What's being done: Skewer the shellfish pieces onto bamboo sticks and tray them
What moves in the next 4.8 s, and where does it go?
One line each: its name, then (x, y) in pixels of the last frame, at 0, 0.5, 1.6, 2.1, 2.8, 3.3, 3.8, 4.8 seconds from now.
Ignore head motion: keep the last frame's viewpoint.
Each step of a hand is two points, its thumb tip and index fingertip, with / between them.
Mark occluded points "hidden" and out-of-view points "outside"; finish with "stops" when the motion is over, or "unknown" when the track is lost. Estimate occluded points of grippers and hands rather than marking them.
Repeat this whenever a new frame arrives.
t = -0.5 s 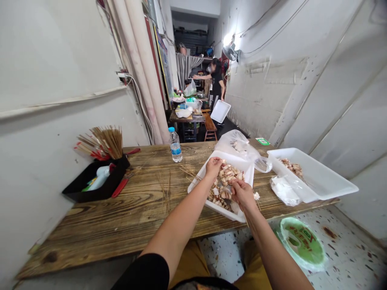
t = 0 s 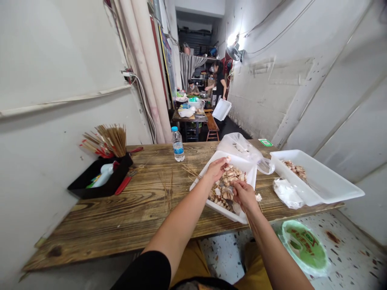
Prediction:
bamboo skewer with shellfish pieces: (230, 176) hidden (253, 174) (248, 173) (232, 177) stops
left hand: (227, 160)/(226, 159) (219, 162)/(219, 153) unknown

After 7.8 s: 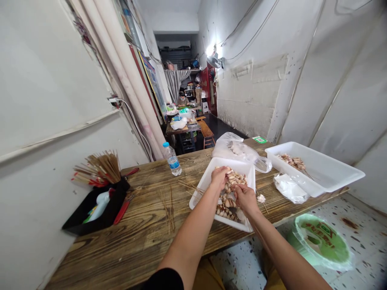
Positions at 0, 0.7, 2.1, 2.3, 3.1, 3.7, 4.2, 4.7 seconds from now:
bamboo skewer with shellfish pieces: (232, 180) (238, 173) (257, 178) (257, 178) (256, 178) (255, 177) (254, 176) (247, 178)
pale shellfish piece: (229, 171) (236, 163) (258, 168) (257, 168) (256, 167) (255, 168) (254, 167) (245, 168)
right hand: (233, 185)/(231, 188) (240, 181)/(236, 183) (257, 184)/(255, 186) (256, 185)/(255, 186) (256, 185)/(254, 186) (255, 184)/(253, 186) (254, 184)/(252, 186) (247, 185)/(245, 187)

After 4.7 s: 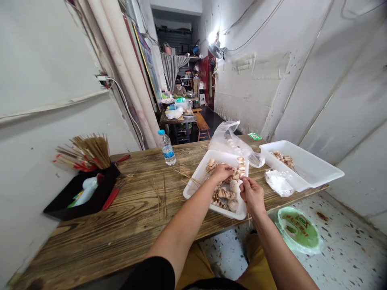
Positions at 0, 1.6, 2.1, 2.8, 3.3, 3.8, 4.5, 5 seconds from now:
bamboo skewer with shellfish pieces: (242, 170) (231, 173) (232, 173) (232, 173) (237, 172) (235, 171) (234, 171) (233, 173)
pale shellfish piece: (234, 172) (225, 164) (226, 166) (225, 166) (235, 161) (233, 161) (233, 162) hidden
left hand: (233, 171)/(234, 171) (226, 156)/(225, 158) (225, 163)/(222, 162) (223, 164)/(219, 161) (236, 173)/(235, 172) (239, 168)/(238, 170) (234, 159)/(235, 164) unknown
right hand: (242, 176)/(239, 179) (235, 180)/(232, 183) (235, 179)/(233, 182) (235, 179)/(233, 183) (238, 178)/(236, 181) (238, 179)/(236, 183) (237, 178)/(235, 182) (234, 178)/(235, 185)

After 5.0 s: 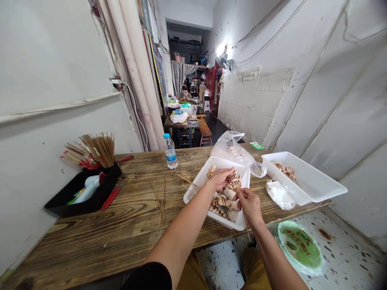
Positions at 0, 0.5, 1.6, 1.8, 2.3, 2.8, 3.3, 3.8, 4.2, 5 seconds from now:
bamboo skewer with shellfish pieces: (235, 182) (248, 169) (239, 185) stops
right hand: (235, 187)/(236, 194) (251, 181)/(252, 186) (245, 193)/(244, 200) (243, 195)/(242, 201) (243, 194)/(243, 201) (244, 194)/(243, 198) (243, 195)/(242, 200) stops

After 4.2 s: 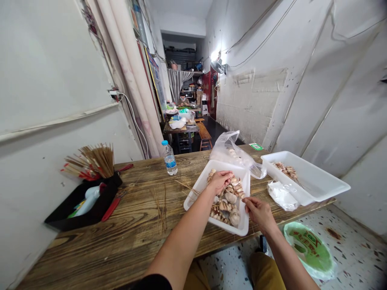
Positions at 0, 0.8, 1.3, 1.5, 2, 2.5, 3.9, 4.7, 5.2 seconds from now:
bamboo skewer with shellfish pieces: (238, 188) (237, 188) (238, 188) (238, 188) (237, 189) (239, 184) (285, 167) stops
pale shellfish piece: hidden hidden hidden hidden hidden hidden (234, 195) (212, 174) (211, 175)
left hand: (235, 174)/(233, 173) (235, 174)/(233, 174) (235, 175)/(233, 175) (235, 176)/(231, 176) (236, 177)/(232, 178) (232, 169)/(235, 171) (233, 200)/(237, 197) (224, 182)/(225, 184) (220, 181)/(221, 184)
right hand: (243, 198)/(242, 204) (243, 198)/(243, 206) (243, 198)/(243, 205) (243, 198)/(242, 204) (243, 198)/(242, 204) (243, 196)/(243, 202) (289, 169)/(289, 164) (235, 199)/(235, 199) (238, 192)/(238, 186)

